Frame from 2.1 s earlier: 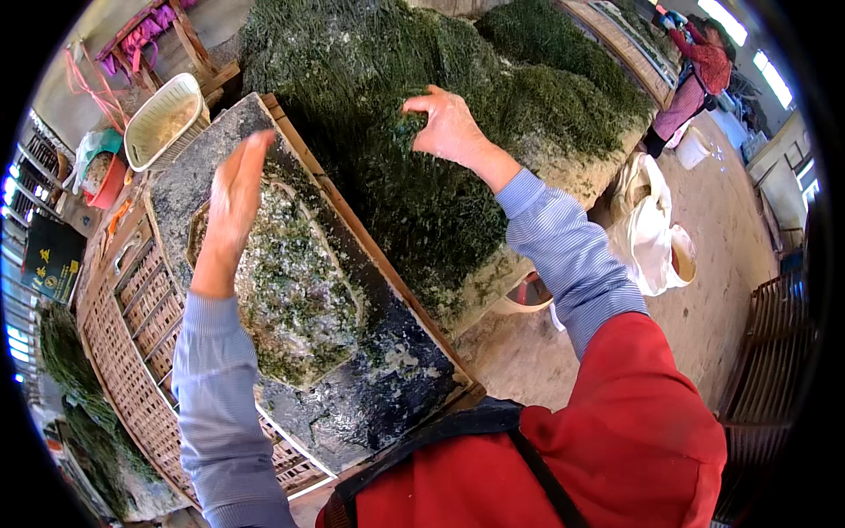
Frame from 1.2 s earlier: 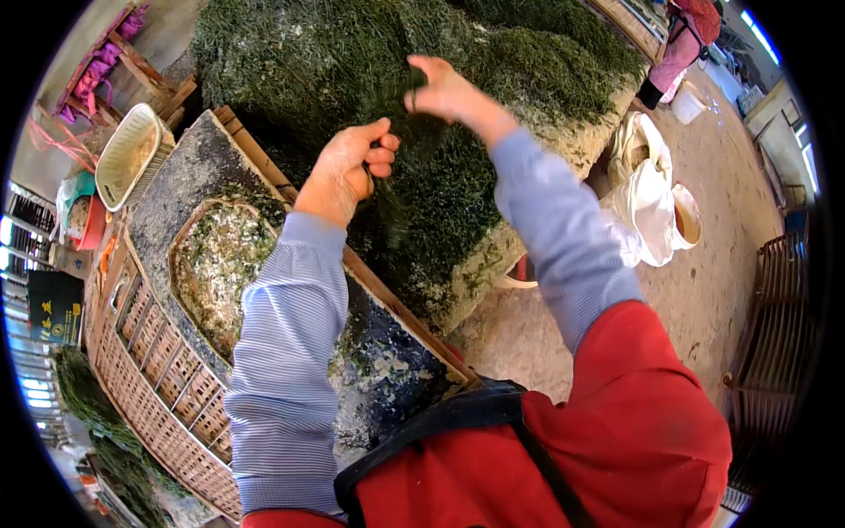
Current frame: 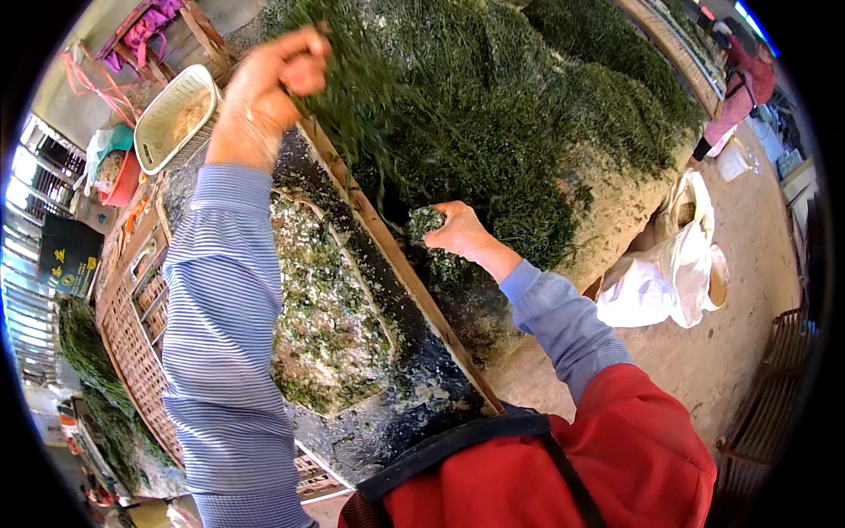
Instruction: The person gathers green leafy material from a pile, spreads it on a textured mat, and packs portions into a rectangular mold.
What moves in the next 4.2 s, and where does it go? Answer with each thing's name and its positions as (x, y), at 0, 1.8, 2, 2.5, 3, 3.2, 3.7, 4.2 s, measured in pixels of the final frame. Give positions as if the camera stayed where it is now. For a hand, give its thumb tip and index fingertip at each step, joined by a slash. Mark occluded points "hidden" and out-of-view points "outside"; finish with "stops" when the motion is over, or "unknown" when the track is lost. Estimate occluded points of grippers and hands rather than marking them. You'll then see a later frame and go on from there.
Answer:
bunch of green seaweed: (354, 92) (167, 78) (251, 72) (384, 136) (446, 256) (387, 226) (407, 249) (314, 87)
right hand: (426, 237)/(426, 214) (410, 249)/(401, 238) (431, 246)/(427, 230) (400, 102)/(385, 61) (456, 141)/(459, 109) (401, 264)/(407, 243) (403, 155)/(397, 143) (413, 209)/(414, 229)

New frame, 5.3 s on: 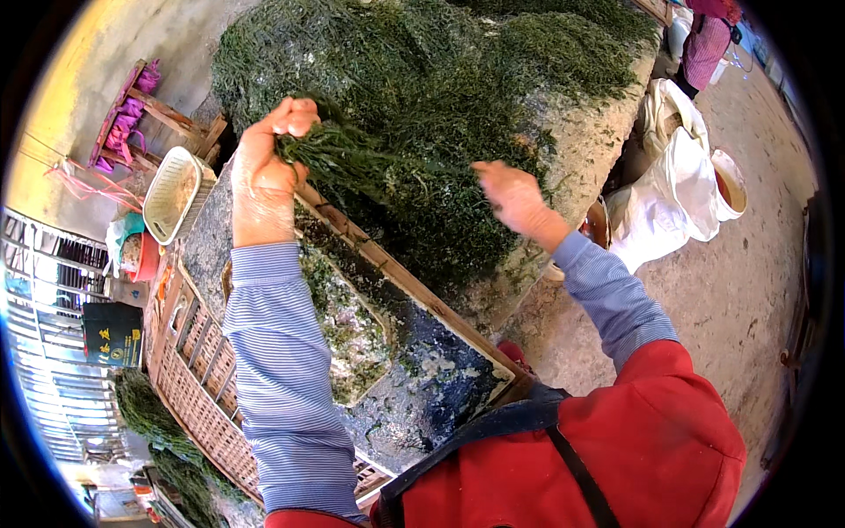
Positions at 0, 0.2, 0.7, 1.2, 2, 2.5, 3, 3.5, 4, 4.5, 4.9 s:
bunch of green seaweed: (346, 156) (327, 199) (307, 290) (193, 300) (199, 328) (202, 330) (196, 328) (202, 320) (197, 332) (190, 346) (197, 337)
left hand: (286, 102)/(289, 111) (289, 117)/(328, 122) (299, 330)/(299, 329) (193, 332)/(190, 336) (199, 350)/(196, 342) (175, 375)/(176, 373) (194, 352)/(192, 346) (199, 352)/(191, 341) (212, 338)/(200, 315) (205, 327)/(203, 312) (221, 330)/(209, 305)
right hand: (496, 191)/(479, 174) (507, 199)/(496, 189) (308, 213)/(308, 231) (197, 241)/(197, 246) (191, 322)/(199, 320) (200, 329)/(206, 320) (212, 326)/(208, 311) (195, 279)/(198, 273) (218, 292)/(202, 267) (203, 311)/(204, 311) (226, 299)/(225, 281)

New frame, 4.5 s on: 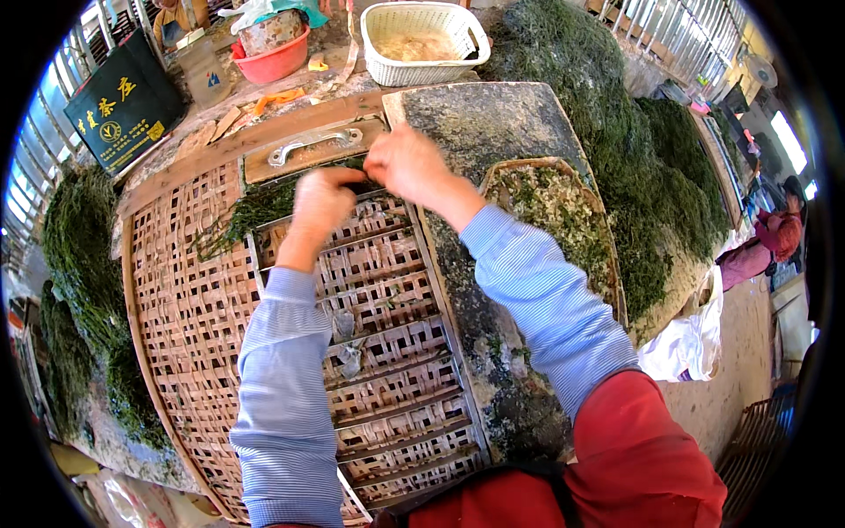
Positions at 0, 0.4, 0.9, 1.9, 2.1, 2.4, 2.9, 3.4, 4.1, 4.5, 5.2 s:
bunch of green seaweed: (284, 198) (307, 194) (338, 180) (336, 180) (331, 183) (284, 195) (310, 184) (341, 179) (345, 179) (314, 190) (316, 148)
left hand: (340, 193)/(352, 172) (357, 214)/(369, 172) (297, 216)/(296, 199) (274, 186)/(285, 178) (268, 175)/(273, 161) (257, 211)/(250, 200) (256, 230)/(275, 211) (272, 190)/(274, 184) (322, 197)/(344, 173) (368, 209)/(389, 171) (269, 230)/(274, 207)
right hand: (374, 172)/(371, 173) (468, 189)/(472, 170) (487, 145)/(485, 141) (278, 242)/(266, 224) (284, 239)/(274, 223) (303, 199)/(308, 198) (331, 214)/(336, 200) (514, 201)/(526, 182) (400, 197)/(399, 189) (434, 150)/(433, 135) (299, 152)/(307, 135)

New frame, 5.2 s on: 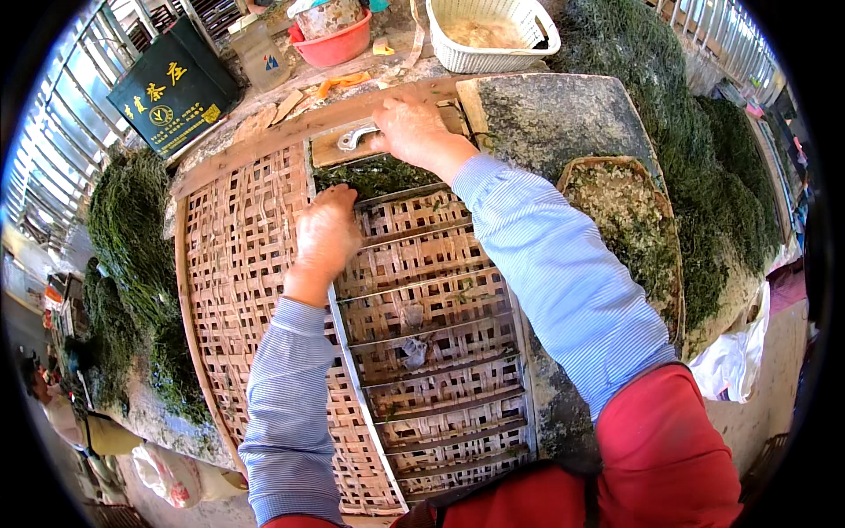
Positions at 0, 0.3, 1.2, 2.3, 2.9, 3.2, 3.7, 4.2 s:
wooden press block with metal handle: (376, 136) (399, 181) (394, 170) stops
bunch of green seaweed: hidden hidden hidden (761, 199) (742, 215) (721, 191) (735, 215) (709, 284)
left hand: (340, 213)/(346, 190) (367, 207)/(348, 147) (406, 213)/(381, 170) (755, 135)/(754, 151) (744, 175)/(742, 181) (723, 147)/(722, 153) (722, 158)/(723, 159) (731, 242)/(727, 246)
right hand: (373, 135)/(381, 118) (388, 178)/(390, 155) (663, 307)/(688, 274) (783, 182)/(770, 155) (661, 310)/(679, 274) (660, 267)/(657, 246) (758, 228)/(748, 197) (716, 244)/(704, 225)

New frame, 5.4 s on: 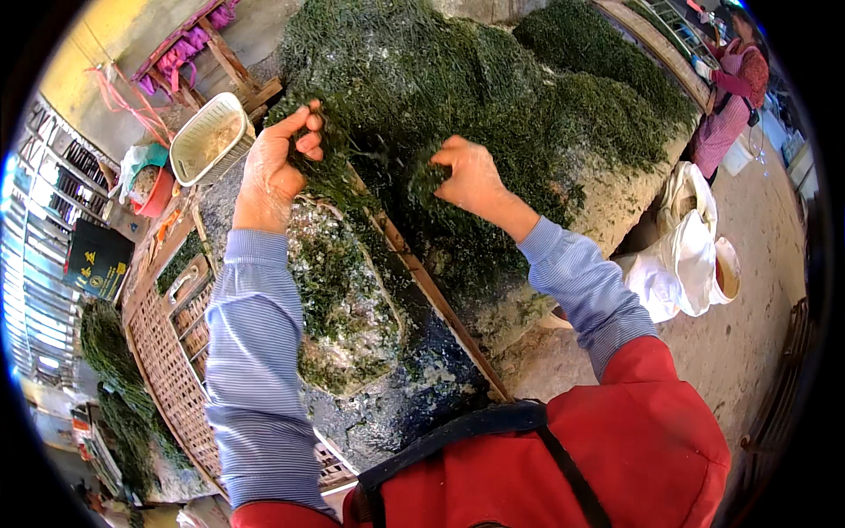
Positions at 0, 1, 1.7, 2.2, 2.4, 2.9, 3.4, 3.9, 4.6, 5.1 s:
bunch of green seaweed: (337, 158) (270, 314) (163, 247) (332, 251) (407, 269) (253, 278) (216, 285) (206, 302) (220, 281) (210, 296)
left hand: (305, 108)/(319, 105) (242, 290)/(248, 296) (103, 197)/(118, 206) (320, 190)/(331, 203) (371, 239)/(372, 228) (239, 315)/(241, 309) (196, 311)/(199, 299) (195, 314)/(195, 314) (189, 323)/(187, 315) (193, 321)/(192, 316)
right hand: (436, 185)/(431, 164) (283, 250)/(281, 223) (308, 314)/(290, 272) (395, 256)/(336, 270) (412, 227)/(396, 194) (264, 210)/(266, 228) (230, 220)/(234, 219) (191, 288)/(200, 288) (195, 314)/(198, 308) (264, 241)/(257, 225)

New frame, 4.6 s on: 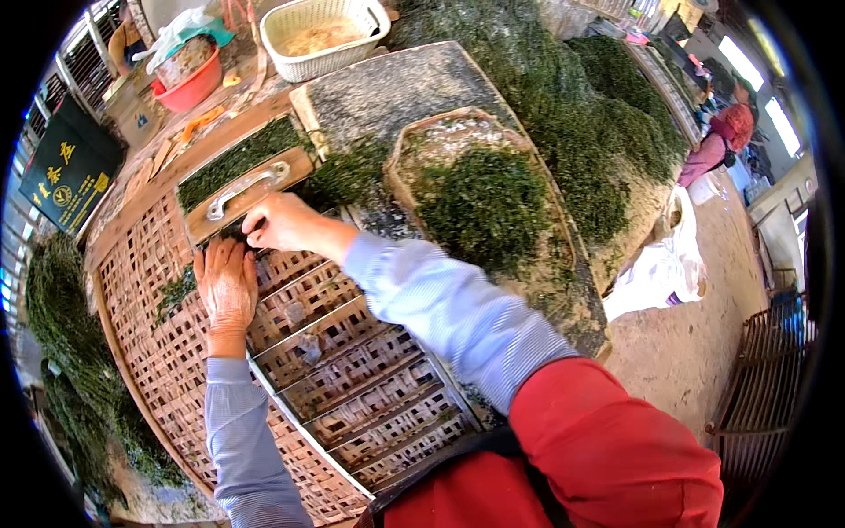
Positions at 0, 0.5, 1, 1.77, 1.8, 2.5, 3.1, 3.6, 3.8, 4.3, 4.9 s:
bunch of green seaweed: (310, 195) (274, 219) (262, 223) (274, 225) (275, 225) (284, 213) (255, 232) (267, 221) (267, 223) (267, 218) (264, 225)
left hand: (233, 257)/(227, 244) (237, 256)/(229, 251) (241, 259)/(230, 252) (285, 227)/(293, 205) (282, 227)/(289, 203) (272, 206)/(273, 203) (196, 264)/(197, 250) (198, 292)/(192, 262) (201, 261)/(206, 252) (213, 260)/(207, 251) (230, 278)/(232, 255)
right hand: (255, 241)/(258, 232) (462, 140)/(454, 120) (336, 191)/(325, 161) (318, 198)/(313, 200) (322, 200)/(317, 202) (442, 190)/(436, 176) (267, 244)/(246, 232) (240, 276)/(225, 263) (246, 279)/(230, 268) (247, 282)/(244, 279) (426, 204)/(428, 181)

